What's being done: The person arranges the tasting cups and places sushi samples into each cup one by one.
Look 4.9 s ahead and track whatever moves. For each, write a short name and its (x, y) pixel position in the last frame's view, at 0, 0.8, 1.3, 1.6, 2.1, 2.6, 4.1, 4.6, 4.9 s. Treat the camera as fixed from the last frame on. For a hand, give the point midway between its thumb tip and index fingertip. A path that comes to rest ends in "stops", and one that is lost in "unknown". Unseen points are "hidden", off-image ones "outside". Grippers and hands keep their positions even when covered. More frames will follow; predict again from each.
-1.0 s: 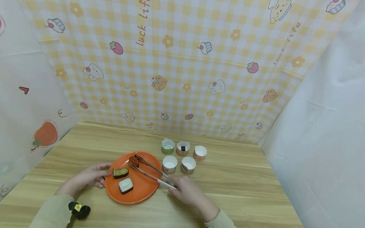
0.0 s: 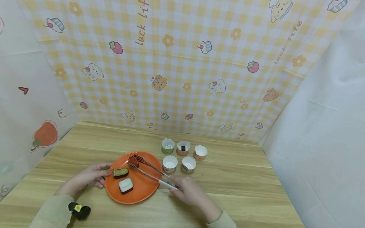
metal tongs with white grips: (156, 174) (161, 170) (166, 168) (171, 166) (180, 165) (185, 164) (203, 164) (208, 164) (211, 164)
red roe sushi: (133, 161) (138, 157) (142, 154) (147, 151) (154, 148) (161, 146) (181, 143) (188, 143) (191, 143)
right hand: (166, 185) (172, 182) (177, 181) (181, 179) (188, 178) (195, 177) (211, 178) (216, 180) (219, 179)

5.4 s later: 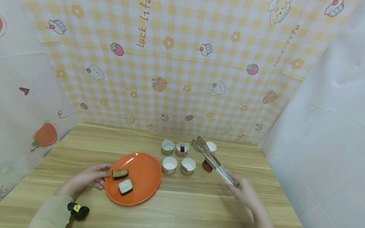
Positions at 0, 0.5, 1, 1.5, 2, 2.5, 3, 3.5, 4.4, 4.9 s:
metal tongs with white grips: (216, 163) (217, 165) (221, 170) (219, 171) (215, 172) (212, 172) (208, 172) (204, 173) (193, 171) (186, 173)
right hand: (224, 179) (226, 181) (229, 185) (227, 187) (225, 188) (222, 188) (218, 187) (215, 186) (206, 185) (198, 186)

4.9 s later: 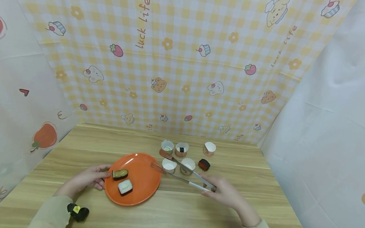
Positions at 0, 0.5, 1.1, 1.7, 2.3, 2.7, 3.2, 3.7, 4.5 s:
metal tongs with white grips: (185, 173) (177, 175) (170, 177) (165, 176) (161, 176) (158, 177) (155, 176) (152, 176) (150, 172)
right hand: (198, 186) (191, 186) (184, 186) (179, 185) (175, 186) (172, 186) (169, 185) (166, 183) (165, 180)

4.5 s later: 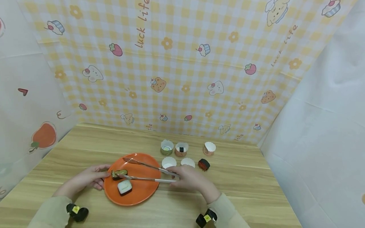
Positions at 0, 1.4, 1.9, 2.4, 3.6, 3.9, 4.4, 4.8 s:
metal tongs with white grips: (149, 172) (147, 172) (146, 172) (147, 172) (157, 169) (161, 167) (170, 166) (177, 165)
yellow-topped sushi: (119, 175) (119, 175) (119, 171) (121, 170) (129, 163) (133, 161) (141, 158) (148, 156)
right hand: (165, 180) (162, 178) (162, 179) (162, 180) (172, 178) (175, 177) (184, 176) (191, 176)

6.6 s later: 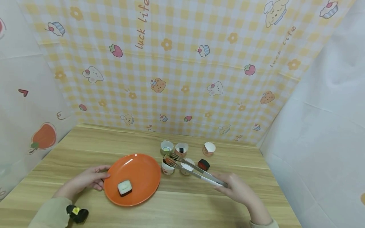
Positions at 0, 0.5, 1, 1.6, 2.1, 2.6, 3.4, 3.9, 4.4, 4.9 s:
metal tongs with white grips: (196, 171) (195, 172) (195, 173) (195, 173) (193, 173) (191, 175) (186, 178) (180, 182) (171, 185) (164, 189)
right hand: (210, 182) (210, 184) (211, 185) (211, 184) (209, 185) (206, 187) (200, 188) (195, 190) (187, 193) (181, 195)

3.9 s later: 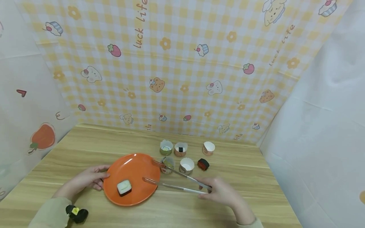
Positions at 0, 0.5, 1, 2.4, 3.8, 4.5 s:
metal tongs with white grips: (179, 181) (170, 185) (163, 189) (156, 189) stops
right hand: (194, 190) (186, 192) (181, 195) (172, 196) stops

